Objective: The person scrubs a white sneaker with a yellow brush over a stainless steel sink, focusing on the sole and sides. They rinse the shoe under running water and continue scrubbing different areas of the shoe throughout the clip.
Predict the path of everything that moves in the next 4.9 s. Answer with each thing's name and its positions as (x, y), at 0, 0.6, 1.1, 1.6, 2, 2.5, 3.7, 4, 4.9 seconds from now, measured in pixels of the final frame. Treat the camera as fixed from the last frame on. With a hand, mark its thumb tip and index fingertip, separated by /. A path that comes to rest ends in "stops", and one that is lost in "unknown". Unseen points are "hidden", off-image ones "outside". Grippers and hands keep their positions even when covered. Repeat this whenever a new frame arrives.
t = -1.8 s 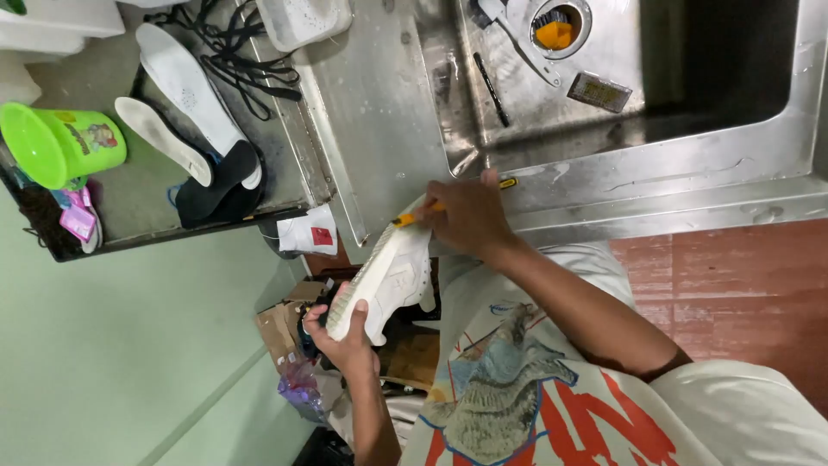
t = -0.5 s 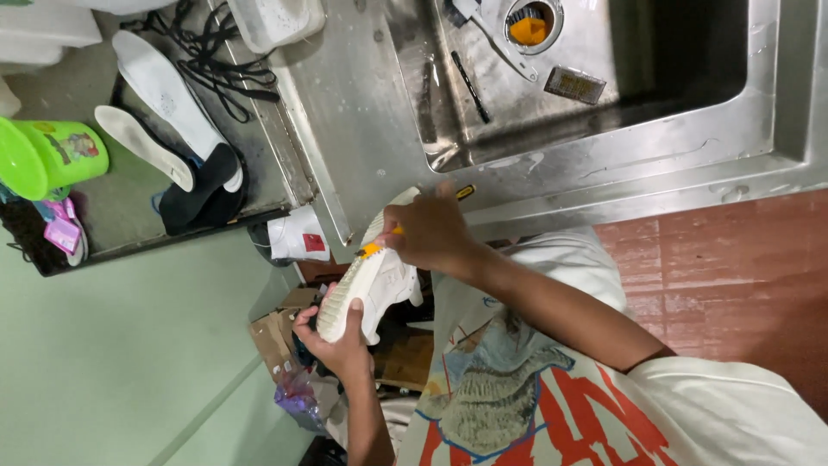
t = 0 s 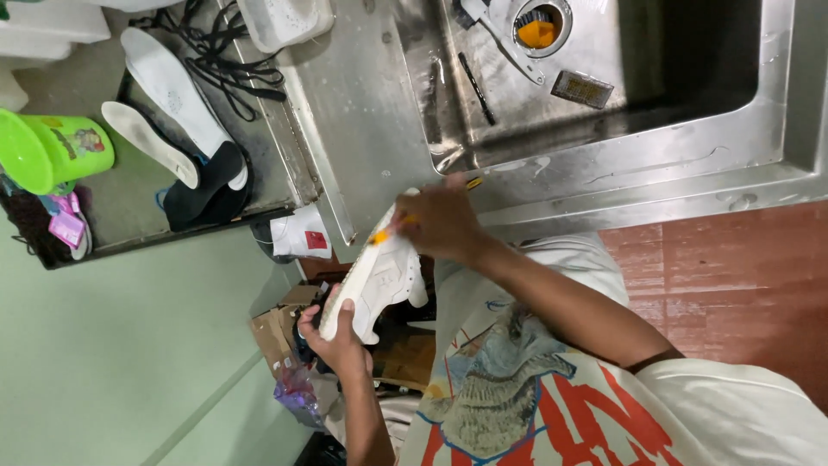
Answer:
white sneaker: (378, 272) (378, 271) (357, 193) (414, 178) (418, 189) (408, 238) (447, 237) (432, 237) (429, 248)
yellow scrub brush: (422, 211) (419, 206) (431, 133) (461, 117) (487, 122) (599, 108) (539, 52) (520, 113) (511, 65)
left hand: (347, 299)/(317, 309) (343, 299)/(318, 307) (319, 267)/(324, 250) (380, 226)/(348, 163) (413, 215)/(352, 139) (437, 261)/(364, 170) (455, 242)/(403, 154) (440, 243)/(395, 160) (435, 251)/(387, 174)
right hand: (392, 225)/(402, 222) (394, 220)/(402, 214) (404, 181)/(419, 143) (421, 206)/(421, 142) (483, 191)/(474, 135) (518, 113)/(590, 116) (465, 118)/(529, 104) (459, 153)/(517, 144) (450, 102)/(520, 87)

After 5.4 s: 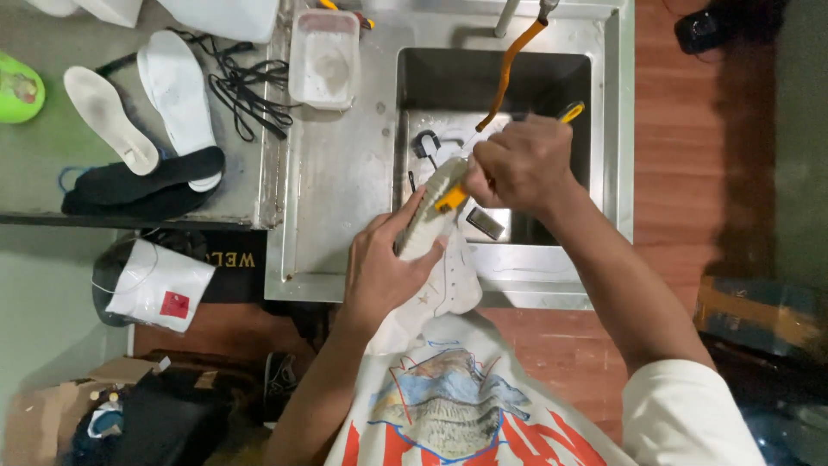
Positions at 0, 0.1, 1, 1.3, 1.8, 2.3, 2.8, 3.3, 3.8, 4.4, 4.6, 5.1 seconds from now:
white sneaker: (435, 246) (432, 248) (431, 244) (428, 236) (422, 225) (419, 198) (440, 224) (445, 232) (420, 228) (292, 210) (280, 213) (288, 216)
yellow scrub brush: (507, 158) (486, 186) (506, 134) (495, 145) (499, 124) (472, 175) (481, 172) (483, 173) (443, 167) (344, 162) (371, 184) (359, 239)
left hand: (442, 242)/(420, 186) (439, 248)/(422, 187) (433, 236)/(417, 186) (426, 227)/(416, 185) (420, 221)/(401, 167) (428, 213)/(375, 148) (441, 280)/(424, 123) (442, 186)/(435, 141) (392, 162)/(395, 141) (267, 212)/(233, 197) (252, 217)/(215, 214) (262, 224)/(227, 227)
right hand: (474, 161)/(503, 177) (447, 199)/(476, 205) (471, 133)/(502, 147) (457, 146)/(484, 158) (476, 113)/(493, 139) (426, 259)/(445, 191) (449, 247)/(473, 200) (443, 244)/(460, 198) (416, 230)/(437, 189) (305, 194)/(334, 157) (346, 223)/(369, 187) (344, 236)/(344, 246)

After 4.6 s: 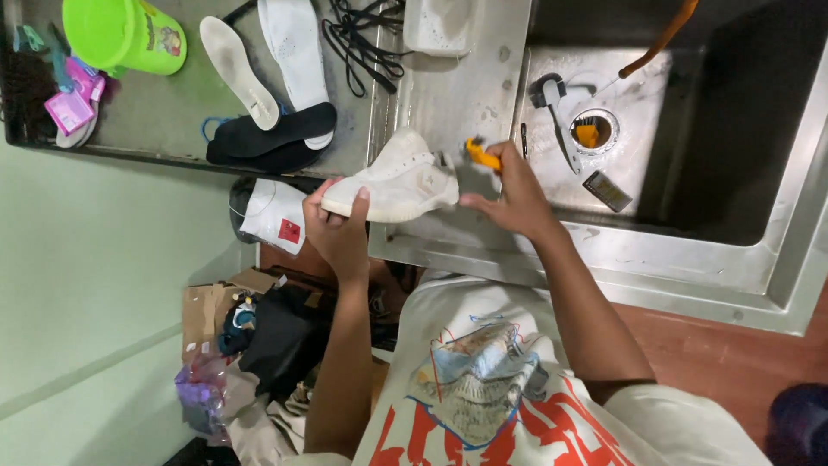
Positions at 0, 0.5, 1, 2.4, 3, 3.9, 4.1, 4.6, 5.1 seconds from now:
white sneaker: (392, 185) (401, 193) (410, 192) stops
yellow scrub brush: (490, 159) (467, 215) (471, 213) (477, 212) (463, 219) (455, 219) (467, 219) (477, 210) (465, 219)
left hand: (366, 190)/(332, 183) (376, 201)/(343, 200) (393, 203)/(357, 202) (397, 198)/(366, 196) (392, 198)/(361, 194) (384, 200)/(357, 194) (384, 198)/(357, 193) (387, 198)/(357, 195) (394, 201)/(365, 197)
right hand: (458, 202)/(487, 161) (452, 211)/(450, 220) (449, 211)/(458, 213) (453, 211)/(463, 214) (438, 219)/(449, 215) (430, 217)/(441, 216) (443, 218)/(451, 216) (449, 209)/(460, 206) (433, 221)/(448, 217)

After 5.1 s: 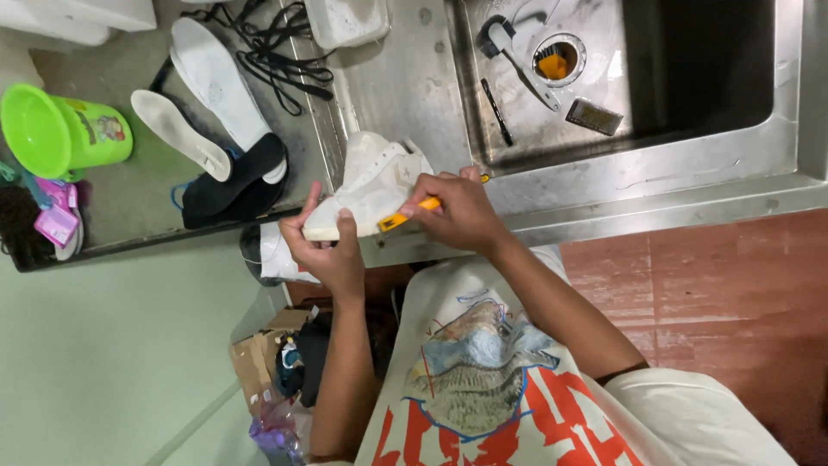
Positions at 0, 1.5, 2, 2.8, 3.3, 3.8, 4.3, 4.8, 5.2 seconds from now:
white sneaker: (366, 190) (373, 197) (378, 201) (363, 205) stops
yellow scrub brush: (431, 202) (436, 206) (430, 224) (423, 228) (440, 203) (440, 198) (440, 205) (439, 209) (448, 198)
left hand: (347, 210)/(318, 216) (351, 220)/(323, 226) (340, 233)/(318, 239) (304, 245)/(293, 246) (304, 242)/(294, 241) (301, 245)/(292, 242) (301, 251)/(287, 248) (303, 257)/(287, 251) (302, 250)/(287, 245)
right hand: (397, 215)/(413, 205) (407, 213)/(417, 207) (397, 224)/(410, 224) (421, 223)/(422, 223) (430, 193)/(433, 198) (424, 190)/(427, 194) (421, 198)/(423, 203) (420, 203)/(425, 204) (432, 199)/(434, 200)

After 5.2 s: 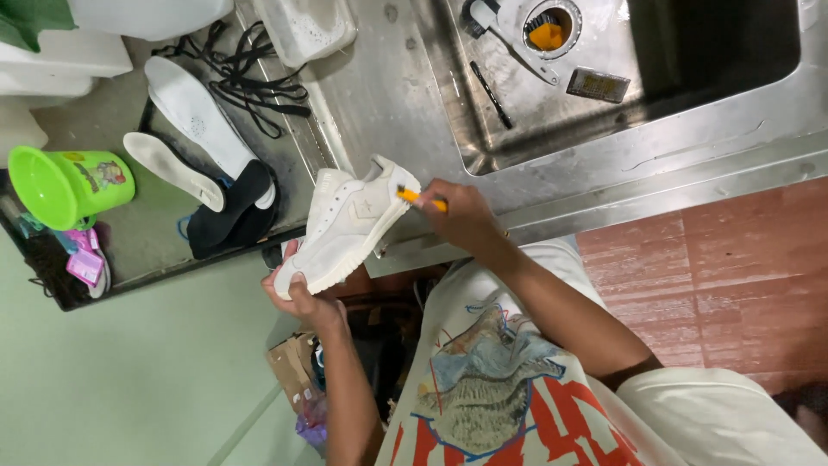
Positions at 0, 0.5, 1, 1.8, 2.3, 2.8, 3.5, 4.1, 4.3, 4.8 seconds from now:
white sneaker: (347, 224) (348, 225) (345, 224) (342, 225) (339, 219) (340, 209) (364, 226) (366, 218) (377, 206) (348, 199)
yellow scrub brush: (436, 203) (431, 213) (434, 205) (411, 226) (418, 222) (413, 238) (406, 238) (412, 230) (398, 213) (448, 217)
left hand: (295, 276)/(280, 271) (296, 277)/(283, 273) (291, 273)/(279, 267) (284, 265)/(278, 267) (292, 262)/(284, 266) (385, 223)/(289, 221) (419, 218)/(332, 199) (414, 220)/(339, 192) (395, 199)/(347, 179) (391, 219)/(309, 163)
right hand: (419, 207)/(422, 207) (410, 210)/(418, 215) (418, 201)/(425, 206) (400, 222)/(405, 223) (399, 216)/(405, 220) (404, 244)/(400, 233) (390, 242)/(389, 234) (396, 237)/(405, 224) (387, 218)/(389, 206) (439, 223)/(438, 209)

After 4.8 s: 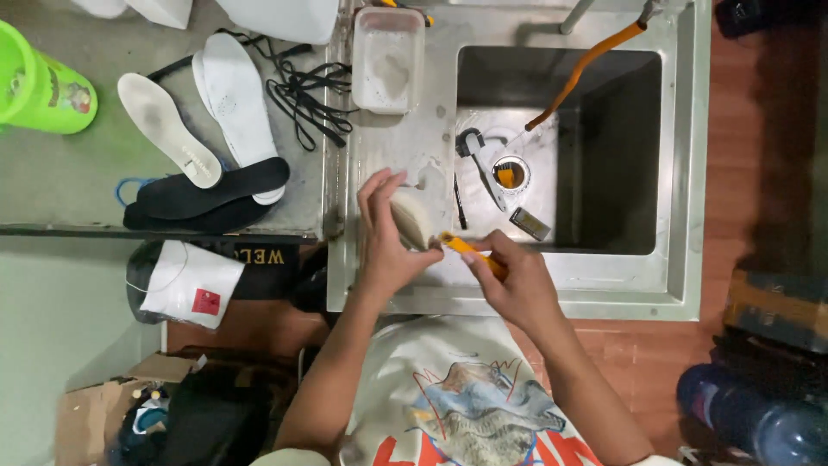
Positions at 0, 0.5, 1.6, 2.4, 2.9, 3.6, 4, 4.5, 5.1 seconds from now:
white sneaker: (413, 217) (458, 225) (455, 223) (449, 228) (448, 221) (451, 215) (446, 233) (439, 251) (429, 252)
yellow scrub brush: (481, 259) (529, 230) (537, 162) (509, 182) (506, 166) (519, 156) (499, 185) (483, 201) (472, 201)
left hand: (434, 247)/(403, 177) (469, 239)/(478, 190) (462, 234)/(470, 192) (453, 247)/(457, 203) (454, 234)/(458, 188) (455, 232)/(456, 179) (444, 247)/(451, 194) (438, 250)/(443, 215) (421, 252)/(433, 229)
right hand: (474, 261)/(474, 251) (484, 242)/(495, 247) (497, 197)/(507, 188) (471, 226)/(489, 216) (471, 211)/(487, 198) (473, 201)/(490, 193) (466, 226)/(478, 218) (457, 233)/(464, 231) (440, 242)/(453, 232)

